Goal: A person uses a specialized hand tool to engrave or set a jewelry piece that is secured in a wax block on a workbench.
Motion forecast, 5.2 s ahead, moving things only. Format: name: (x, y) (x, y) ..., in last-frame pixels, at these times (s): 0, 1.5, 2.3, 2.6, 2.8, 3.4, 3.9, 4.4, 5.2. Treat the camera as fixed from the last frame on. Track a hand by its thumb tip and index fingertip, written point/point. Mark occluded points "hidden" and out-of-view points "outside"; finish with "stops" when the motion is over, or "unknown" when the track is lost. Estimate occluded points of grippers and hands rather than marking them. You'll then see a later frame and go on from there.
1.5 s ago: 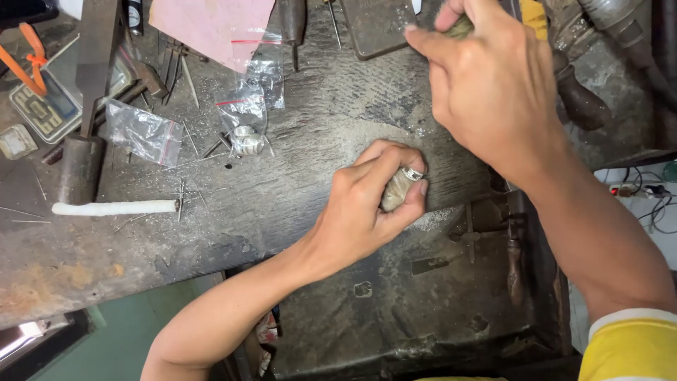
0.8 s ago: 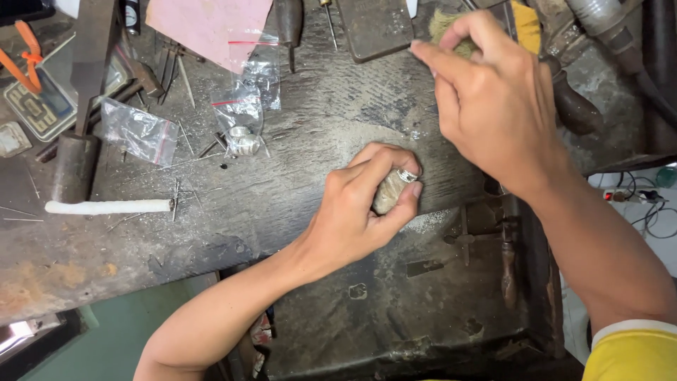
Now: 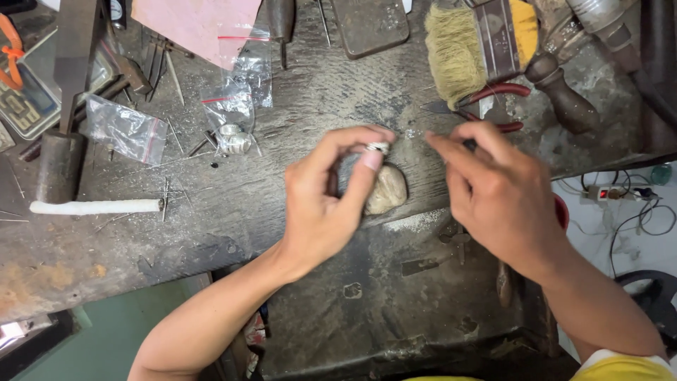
silver ring: (378, 147) (371, 143) (371, 142) (407, 173) (407, 175) (404, 178) stops
small steel-tipped setting tool: hidden hidden (425, 140) (440, 153) (427, 176) (417, 181) stops
left hand: (376, 155)/(383, 132) (371, 149)/(371, 131) (372, 150)/(372, 133) (410, 180)/(417, 166) (406, 180)/(416, 171) (408, 188)/(410, 174) stops
right hand: (451, 159)/(428, 135) (451, 160)/(429, 144) (452, 156)/(431, 140) (468, 164)/(454, 154) (459, 180)/(439, 172) (449, 185)/(425, 175) (445, 183)/(422, 177) (440, 183)/(422, 176) (440, 192)/(417, 179)

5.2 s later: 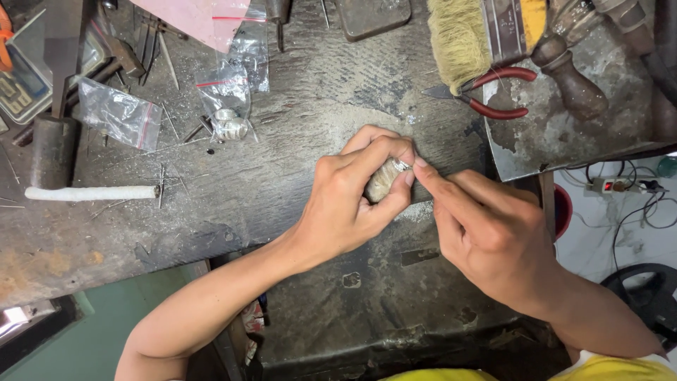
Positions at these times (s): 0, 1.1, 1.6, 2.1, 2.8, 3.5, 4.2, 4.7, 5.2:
small steel-tipped setting tool: (413, 167) hidden hidden (422, 123) (422, 120) (425, 127) (433, 143) (415, 167) (414, 167)
right hand: (441, 180)/(416, 165) (460, 66)/(432, 49) (433, 15)/outside (453, 140)/(431, 120) (453, 133)/(430, 117) (457, 146)/(431, 123) (466, 157)/(446, 144) (450, 172)/(427, 163) (446, 169)/(423, 160)

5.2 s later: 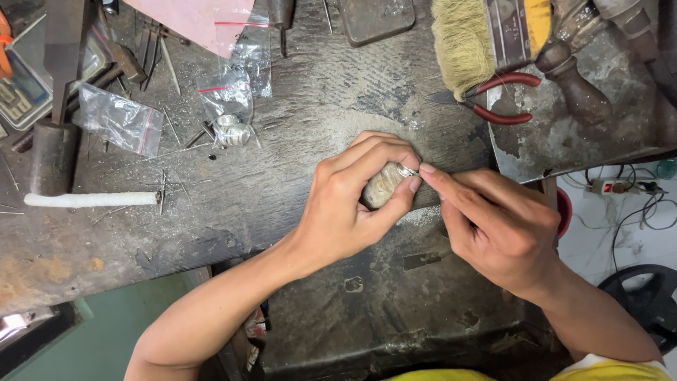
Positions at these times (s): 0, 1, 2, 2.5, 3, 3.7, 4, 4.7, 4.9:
small steel-tipped setting tool: (418, 174) (417, 173) (415, 173) hidden hidden hidden hidden (424, 125) (422, 124)
right hand: (450, 176)/(427, 168) (446, 179)/(427, 169) (449, 194)/(420, 171) (461, 184)/(435, 155) (428, 11)/outside (452, 28)/(415, 1) (457, 140)/(436, 115) (447, 138)/(430, 117) (446, 138)/(430, 117)

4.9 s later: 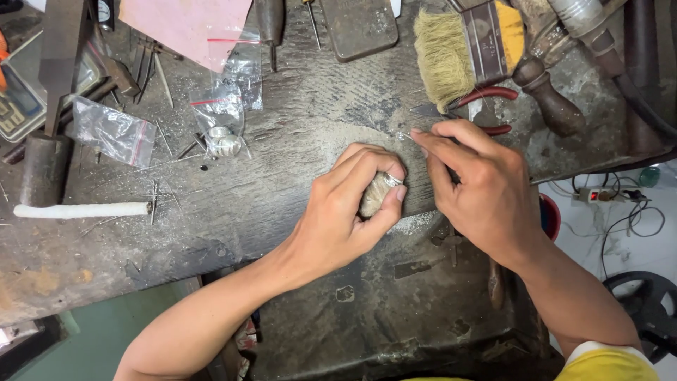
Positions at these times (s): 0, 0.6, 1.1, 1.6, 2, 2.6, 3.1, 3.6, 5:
small steel-tipped setting tool: (408, 137) (409, 138) (428, 151) (415, 185) (413, 185) (404, 185) stops
right hand: (431, 150)/(415, 129) (429, 148)/(414, 129) (448, 158)/(436, 145) (437, 188)/(423, 179) (436, 188)/(421, 177) (434, 184)/(410, 177) (437, 183)/(410, 177) (430, 192)/(408, 178) (433, 205)/(406, 185)

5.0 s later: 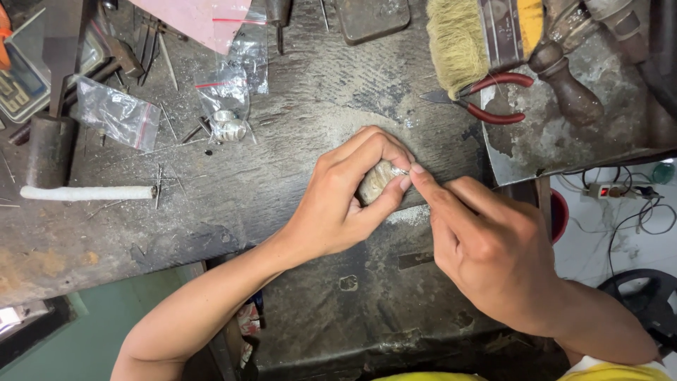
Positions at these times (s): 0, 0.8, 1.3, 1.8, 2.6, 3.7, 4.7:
small steel-tipped setting tool: (408, 173) hidden hidden hidden (416, 121) stops
right hand: (441, 195)/(414, 173) (457, 142)/(434, 126) (427, 23)/(397, 5) (432, 15)/outside (442, 134)/(422, 116) stops

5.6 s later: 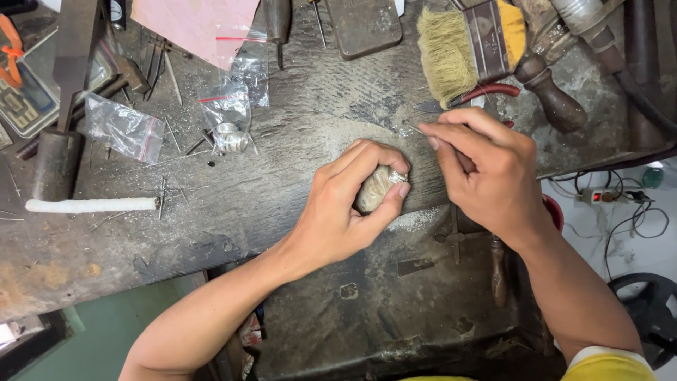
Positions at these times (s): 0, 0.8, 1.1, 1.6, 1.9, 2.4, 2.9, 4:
small steel-tipped setting tool: (415, 127) (416, 177) (410, 178) (413, 173) (412, 174) (407, 179) (406, 177) (402, 176)
left hand: (403, 184)/(404, 174) (402, 181)/(403, 172) (401, 185)/(400, 174) (396, 180)/(401, 167) (390, 175)/(402, 164) (400, 185)/(400, 171) stops
right hand: (434, 137)/(423, 121) (443, 184)/(427, 171) (439, 184)/(417, 171) (443, 183)/(425, 169) (442, 182)/(421, 170) (437, 179)/(412, 171) (437, 176)/(411, 170) (436, 191)/(408, 175)

